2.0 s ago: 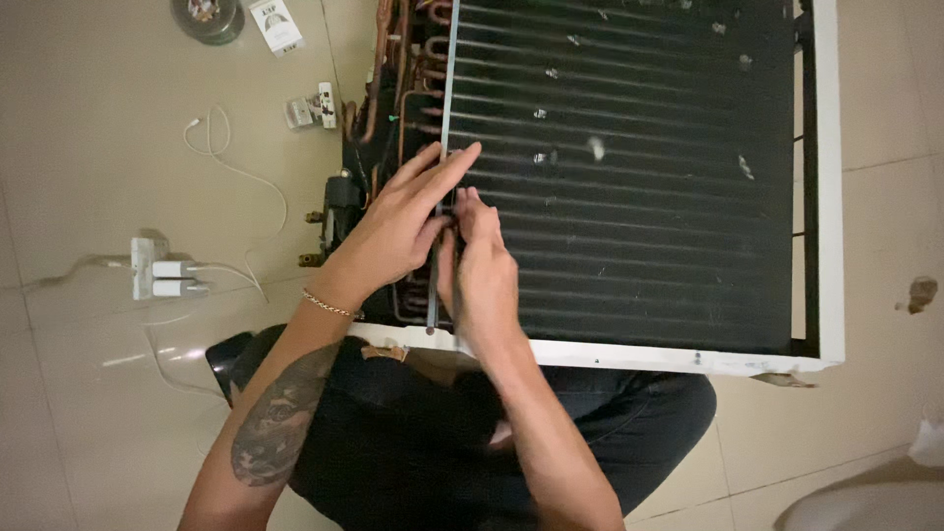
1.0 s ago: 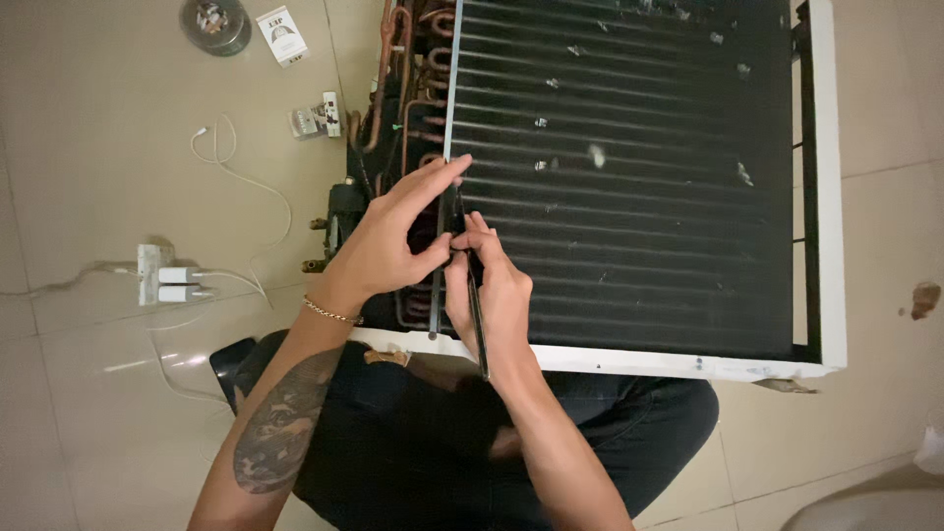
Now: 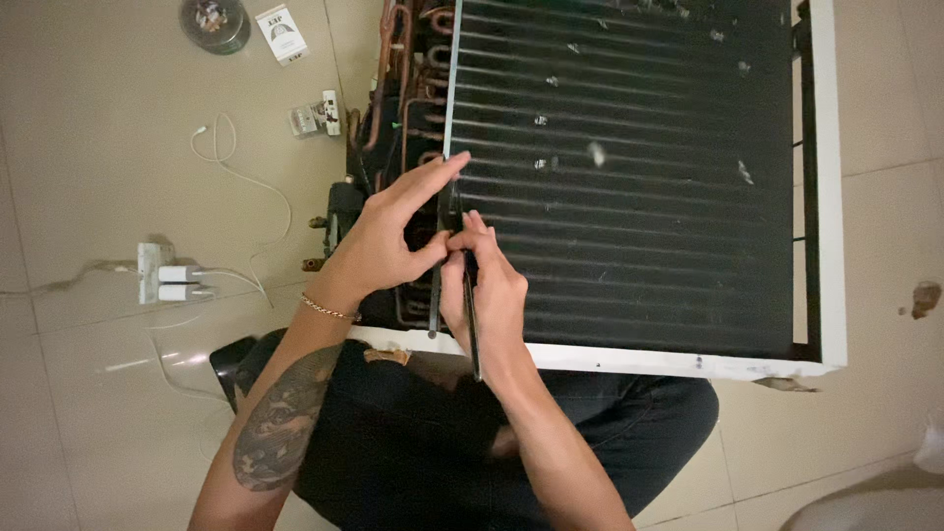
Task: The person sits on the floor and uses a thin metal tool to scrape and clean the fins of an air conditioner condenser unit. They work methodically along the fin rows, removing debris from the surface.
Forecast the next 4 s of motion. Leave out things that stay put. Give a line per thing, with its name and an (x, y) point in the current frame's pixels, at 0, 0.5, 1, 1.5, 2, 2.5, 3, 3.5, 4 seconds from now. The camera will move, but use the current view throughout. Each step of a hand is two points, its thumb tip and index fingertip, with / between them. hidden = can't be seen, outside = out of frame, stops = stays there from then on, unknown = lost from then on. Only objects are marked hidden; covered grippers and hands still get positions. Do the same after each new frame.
right hand: (458, 248)/(452, 239) (459, 251)/(451, 244) (456, 262)/(439, 258) (458, 253)/(449, 246) (457, 251)/(448, 245) (449, 265)/(439, 258) (456, 256)/(447, 252) (459, 250)/(446, 250) (447, 253)/(439, 248)

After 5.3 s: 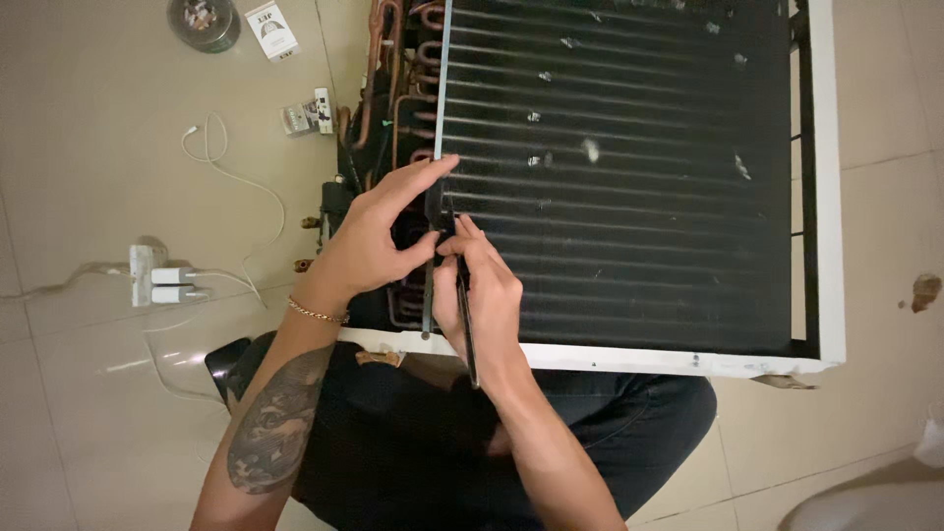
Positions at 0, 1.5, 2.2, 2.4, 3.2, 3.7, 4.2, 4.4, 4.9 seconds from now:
thin dark metal tool: (463, 299) (488, 274) (471, 285) (491, 270) (487, 265) (469, 250) (518, 289) (572, 305) (578, 315)
left hand: (438, 233)/(456, 154) (458, 220)/(478, 136) (451, 218)/(486, 148) (458, 208)/(477, 128) (467, 206)/(490, 134) (456, 206)/(491, 137) (476, 205)/(501, 135) (509, 240)/(529, 161) (556, 257)/(584, 183)
right hand: (455, 259)/(449, 253) (475, 231)/(465, 223) (460, 243)/(451, 235) (484, 230)/(480, 217) (475, 224)/(468, 215) (485, 192)/(451, 206) (502, 256)/(492, 244) (563, 267)/(550, 253) (566, 274)/(567, 242)

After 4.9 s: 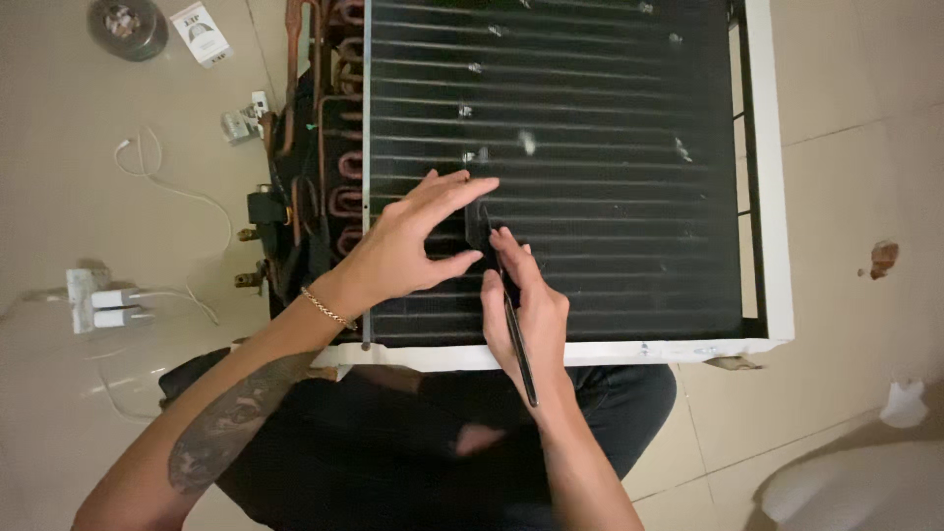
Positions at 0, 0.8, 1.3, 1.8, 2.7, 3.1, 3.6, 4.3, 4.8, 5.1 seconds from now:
left hand: (483, 255)/(499, 177) (481, 244)/(511, 182) (479, 250)/(502, 172) (480, 246)/(506, 172) (484, 247)/(504, 174) (482, 249)/(506, 174) (478, 238)/(498, 164) (478, 245)/(506, 181) (478, 235)/(498, 161) (474, 240)/(492, 158)
right hand: (494, 272)/(493, 238) (486, 274)/(484, 223) (490, 265)/(483, 233) (490, 266)/(483, 234) (494, 262)/(485, 234) (492, 261)/(483, 233) (498, 267)/(516, 211) (488, 265)/(501, 215) (496, 261)/(502, 220) (489, 260)/(487, 223)

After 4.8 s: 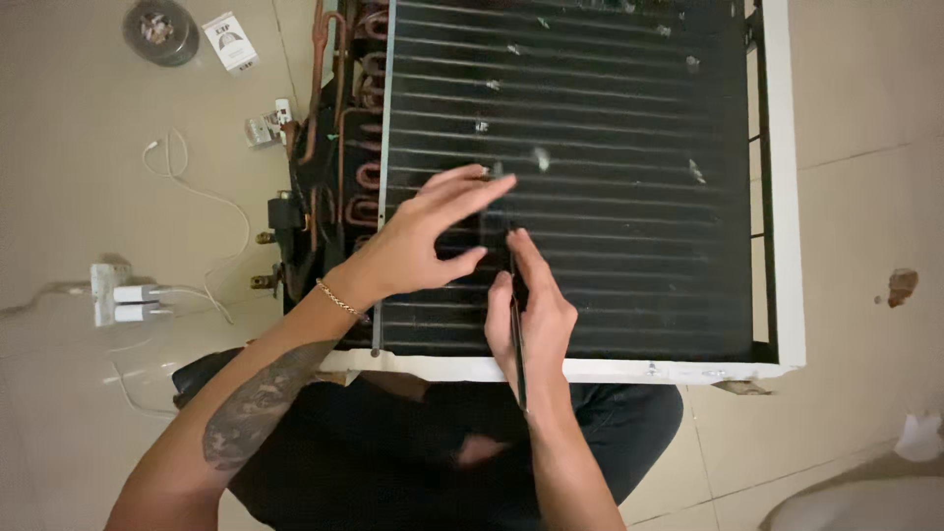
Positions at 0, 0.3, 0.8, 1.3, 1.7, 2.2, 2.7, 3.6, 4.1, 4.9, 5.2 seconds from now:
thin dark metal tool: (516, 316) (508, 311) (501, 307) (511, 304) (494, 295) (511, 299) (495, 289) (508, 289) (501, 293) (491, 278) (502, 290)
left hand: (490, 248)/(513, 178) (485, 252)/(507, 174) (486, 251)/(521, 195) (486, 250)/(511, 177) (482, 246)/(519, 194) (482, 241)/(504, 168) (478, 243)/(516, 187) (480, 241)/(507, 167) (482, 236)/(514, 178) stops
right hand: (507, 274)/(514, 234) (500, 273)/(500, 236) (493, 277)/(496, 226) (498, 263)/(497, 230) (488, 260)/(493, 213) (501, 257)/(500, 222) (489, 255)/(498, 212) (496, 252)/(494, 218) (487, 261)/(493, 206) (492, 237)/(499, 201) (487, 256)/(502, 200)

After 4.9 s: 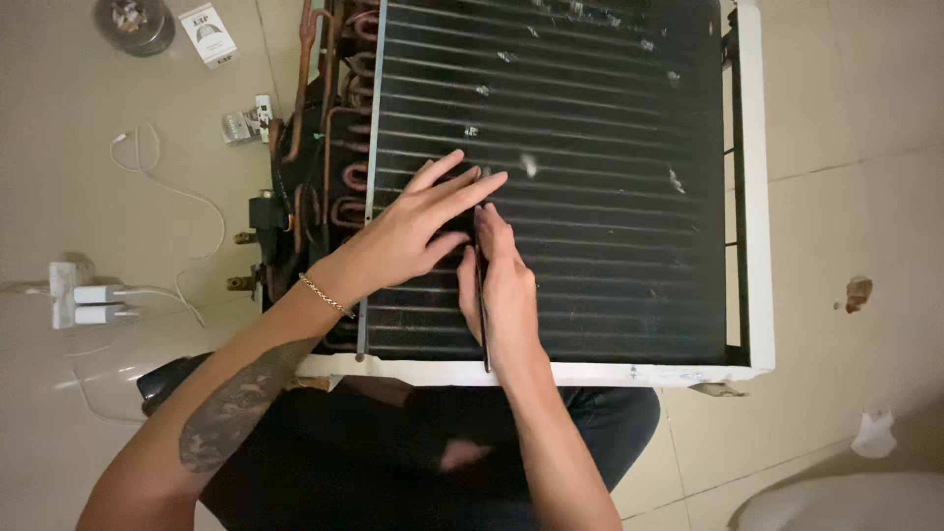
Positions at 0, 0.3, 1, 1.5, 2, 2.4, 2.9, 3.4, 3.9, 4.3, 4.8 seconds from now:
thin dark metal tool: (479, 282) (491, 294) (490, 287) (490, 286) (481, 260) (488, 272) (497, 283) (499, 275) (490, 272) (501, 274) (502, 274)
left hand: (465, 236)/(503, 180) (466, 237)/(501, 181) (463, 229)/(495, 163) (466, 224)/(493, 155) stops
right hand: (482, 242)/(488, 205) (476, 260)/(492, 205) (481, 249)/(479, 217) (479, 251)/(477, 216) (468, 226)/(479, 189) (474, 239)/(485, 188) (484, 242)/(485, 210) (484, 238)/(478, 215) (478, 238)/(483, 189) (490, 235)/(486, 204) (489, 236)/(480, 208)

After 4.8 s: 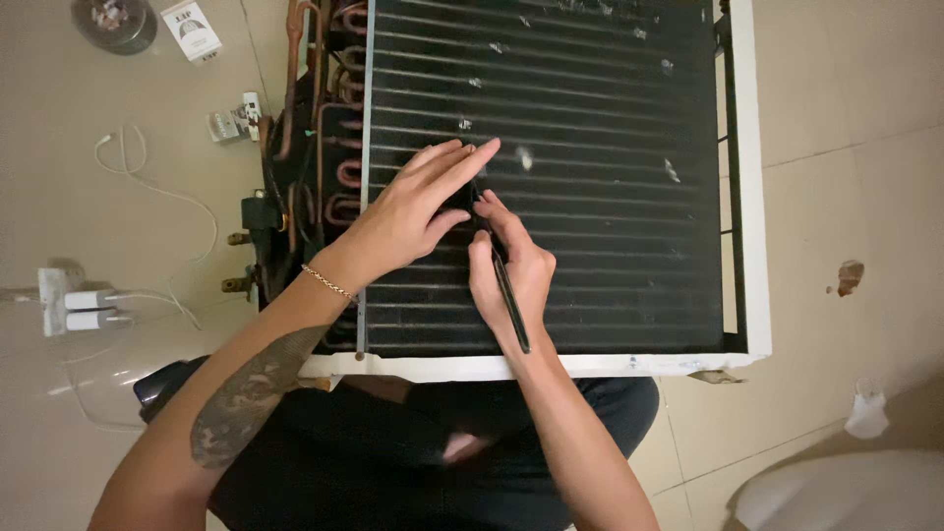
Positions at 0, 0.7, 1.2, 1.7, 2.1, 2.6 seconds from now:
thin dark metal tool: (500, 268) (496, 266) (502, 267) (484, 258) (504, 267) (499, 266)
right hand: (486, 231)/(476, 203) (488, 227)/(482, 200) (486, 229)/(477, 205) (470, 226)/(482, 166) (494, 227)/(489, 196) (485, 228)/(481, 200)

